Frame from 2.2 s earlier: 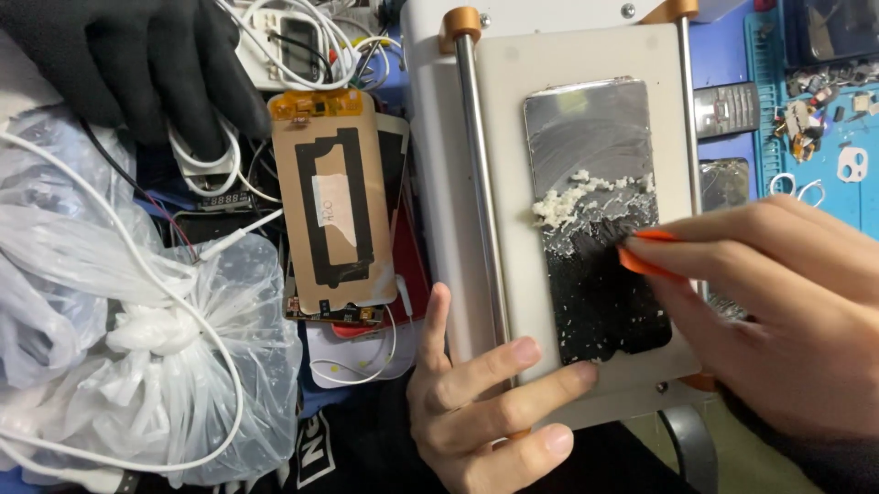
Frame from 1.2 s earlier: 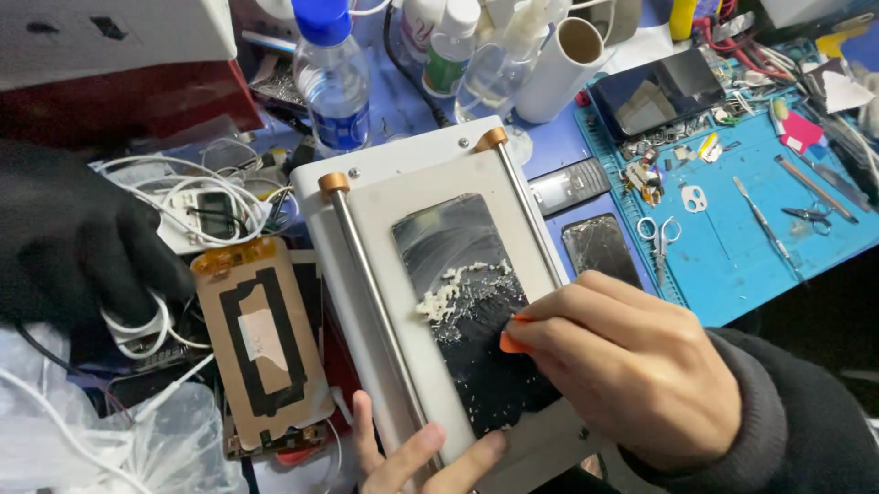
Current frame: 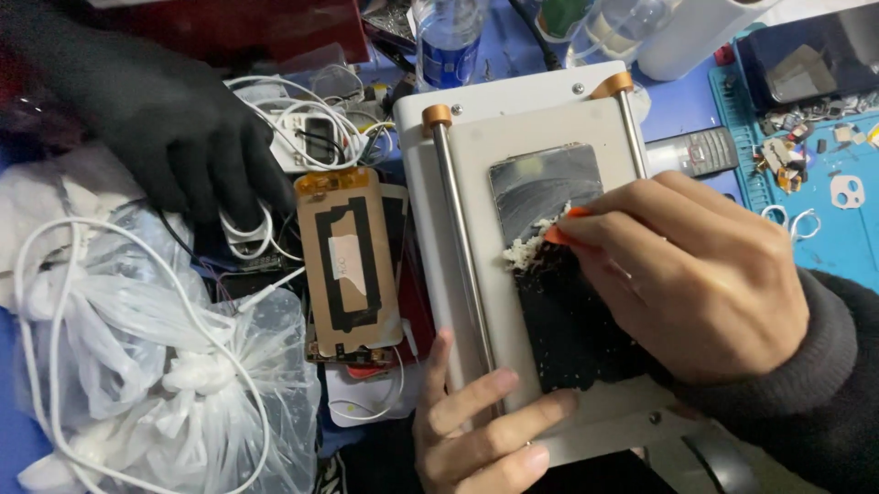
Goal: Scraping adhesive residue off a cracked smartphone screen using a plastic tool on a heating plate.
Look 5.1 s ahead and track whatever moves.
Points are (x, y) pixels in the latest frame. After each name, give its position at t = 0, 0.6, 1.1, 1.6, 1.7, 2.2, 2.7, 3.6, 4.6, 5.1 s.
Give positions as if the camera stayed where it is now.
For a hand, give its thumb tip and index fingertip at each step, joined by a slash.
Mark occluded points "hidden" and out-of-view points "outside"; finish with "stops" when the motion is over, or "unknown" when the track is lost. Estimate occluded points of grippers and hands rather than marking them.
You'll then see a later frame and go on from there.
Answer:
orange plastic scraper: (567, 228) (596, 251) (628, 277) (618, 282) (606, 239) (658, 277) (631, 271) (624, 259) (629, 254) (621, 231)
left hand: (549, 464)/(530, 441) (535, 462)/(526, 448) (536, 465)/(525, 440) (538, 466)/(531, 441) (543, 467)/(532, 449) (544, 457)/(527, 442) (541, 472)/(535, 447) (537, 464)/(526, 440) (529, 463)/(526, 443) (528, 455)/(519, 444)
right hand: (589, 262)/(581, 228) (598, 268)/(591, 242) (621, 291)/(613, 264) (617, 299)/(604, 271) (605, 269)/(594, 243) (632, 295)/(629, 272) (619, 289)/(610, 257) (614, 266)/(610, 240) (612, 265)/(607, 239) (617, 252)/(613, 224)

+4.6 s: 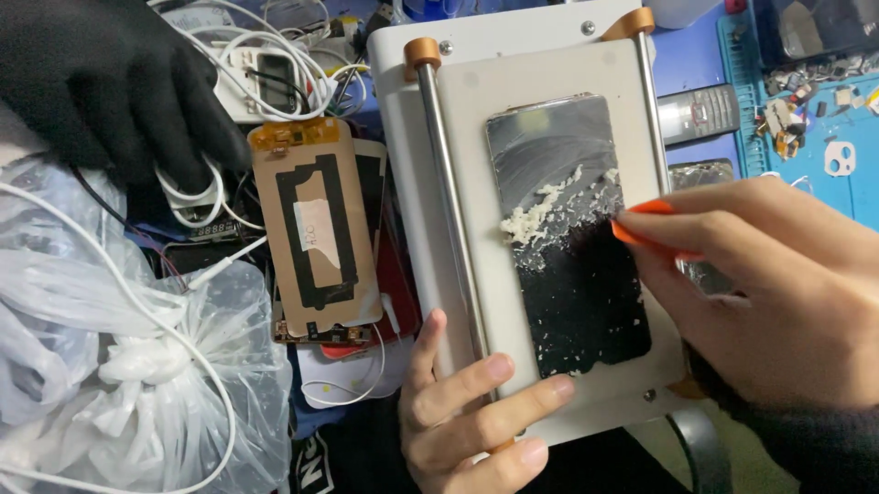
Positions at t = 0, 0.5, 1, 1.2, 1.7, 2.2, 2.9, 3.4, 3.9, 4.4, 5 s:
orange plastic scraper: (647, 225) (639, 199) (639, 228) (637, 219) (603, 191) (629, 221) (590, 191) (628, 243) (606, 186) (603, 181) (631, 200)
right hand: (625, 238)/(624, 208) (632, 222)/(631, 190) (623, 252)/(618, 220) (633, 239)/(627, 211) (608, 216)/(603, 188) (620, 241)/(608, 208) (601, 226)/(590, 190) (619, 259)/(613, 227) (609, 225)/(603, 190) (614, 218)/(611, 184) (615, 223)/(610, 192)

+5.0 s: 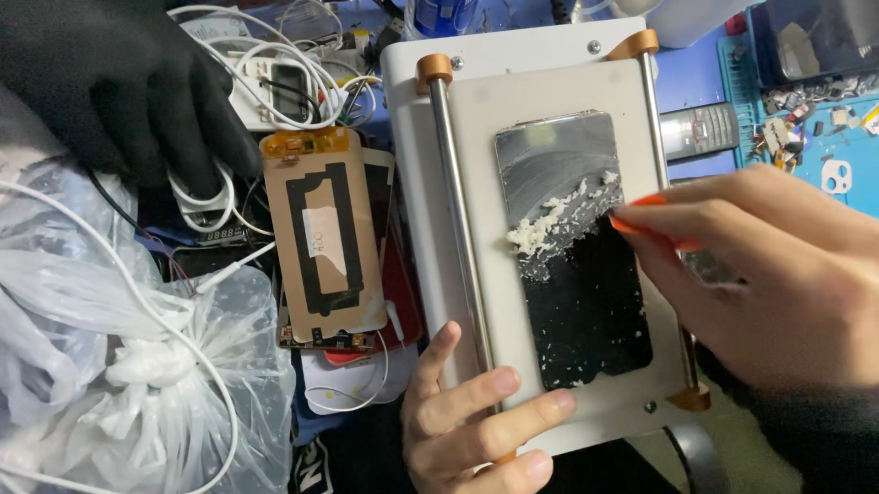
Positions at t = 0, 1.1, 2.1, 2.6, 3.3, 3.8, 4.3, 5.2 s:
orange plastic scraper: (643, 217) (639, 201) (674, 228) (661, 179) (709, 232) (692, 240) (661, 253) outside
left hand: (538, 470)/(539, 449) (535, 471)/(537, 444) (525, 411)/(535, 395) (520, 399)/(530, 388) (528, 410)/(543, 395) (538, 459)/(542, 428) (537, 474)/(529, 448) (503, 401)/(496, 418)
right hand: (627, 238)/(623, 209) (622, 213)/(626, 190) (672, 250)/(681, 219) (669, 233)/(678, 191) (700, 266)/(713, 226) (672, 287)/(670, 234) (660, 301)/(651, 240) outside/(719, 485)

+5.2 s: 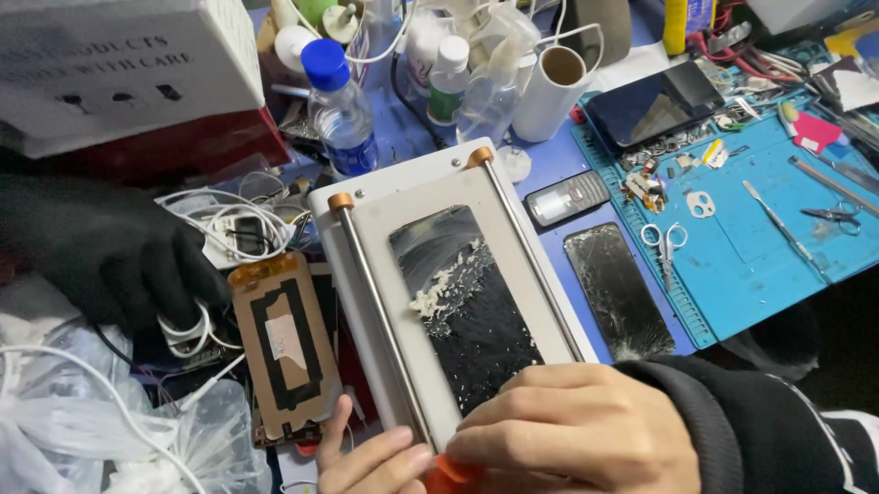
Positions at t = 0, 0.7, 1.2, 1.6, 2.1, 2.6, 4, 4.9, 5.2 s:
orange plastic scraper: (450, 475) (469, 448) (480, 431) (469, 432) (464, 411) (500, 285) (497, 282) (505, 265) (511, 263)
left hand: (431, 462)/(426, 478) (421, 483)/(441, 477) (446, 463)/(468, 472) (456, 464)/(444, 445) (479, 484)/(439, 411) outside/(473, 451) (465, 486)/(468, 473) stops
right hand: (498, 493)/(472, 448) outside/(506, 476) (522, 474)/(478, 422) (504, 457)/(477, 422) (481, 441)/(464, 407) (490, 304)/(478, 282) (479, 300)/(473, 282) (482, 291)/(488, 278) (486, 290)/(490, 277)

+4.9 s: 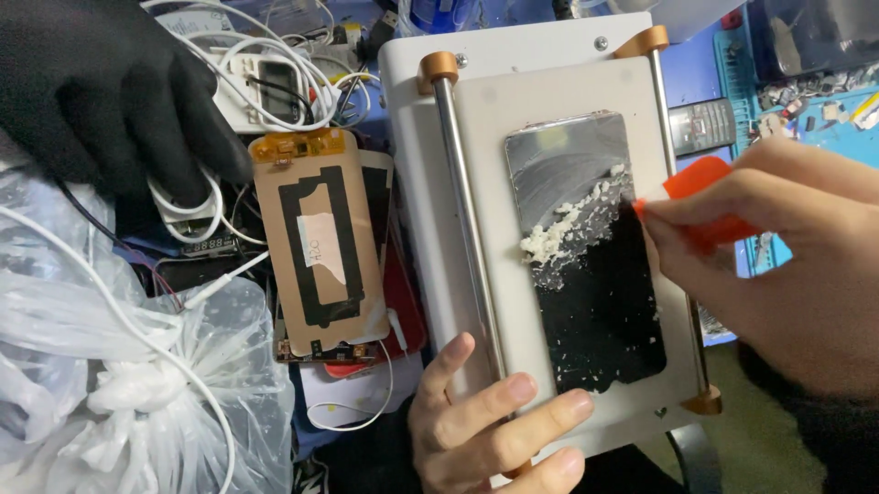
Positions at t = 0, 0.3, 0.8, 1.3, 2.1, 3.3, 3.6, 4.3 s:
orange plastic scraper: (702, 200) (716, 200) (695, 179) (700, 188) (700, 166) (669, 190) (671, 207) (644, 201)
left hand: (572, 466)/(570, 447) (570, 466)/(566, 451) (576, 480)/(571, 461) (570, 474)/(566, 452) (569, 477)/(568, 461) (571, 485)/(562, 467) (570, 490)/(560, 462) outside/(557, 458)
right hand: (641, 227)/(664, 211) (650, 226)/(671, 212) (640, 219)/(663, 203) (638, 211)/(656, 195) (651, 212)/(668, 193) (628, 225)/(632, 199) (632, 240)/(633, 212) (623, 238)/(619, 211)

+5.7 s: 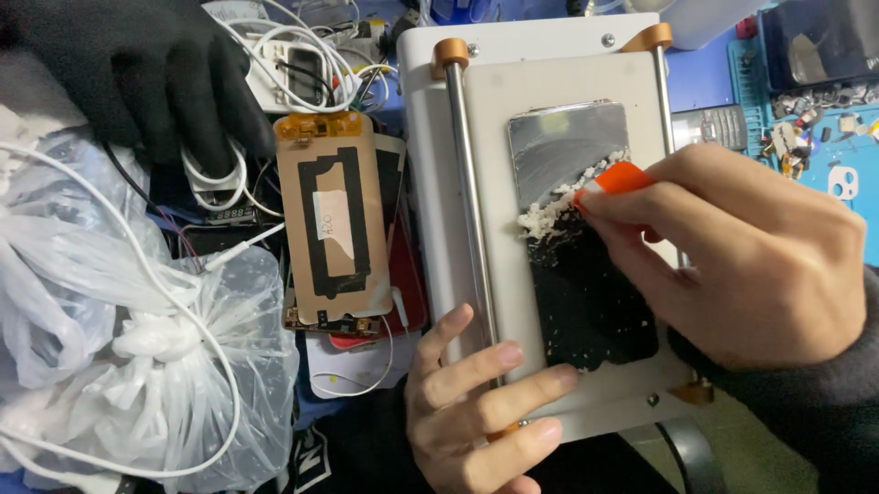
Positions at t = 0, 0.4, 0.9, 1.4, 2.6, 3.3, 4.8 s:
orange plastic scraper: (621, 192) (637, 198) (647, 206) (630, 189) (655, 196) (635, 214) (632, 184)
left hand: outside/(549, 426) (529, 493)/(547, 422) (525, 492)/(543, 423) outside/(544, 426) (544, 475)/(547, 428) outside/(550, 431) outside/(554, 433)
right hand: (601, 219)/(602, 193) (621, 235)/(610, 199) (616, 237)/(612, 206) (612, 231)/(609, 199) (617, 219)/(620, 195) (611, 250)/(602, 218) (614, 224)/(610, 196)

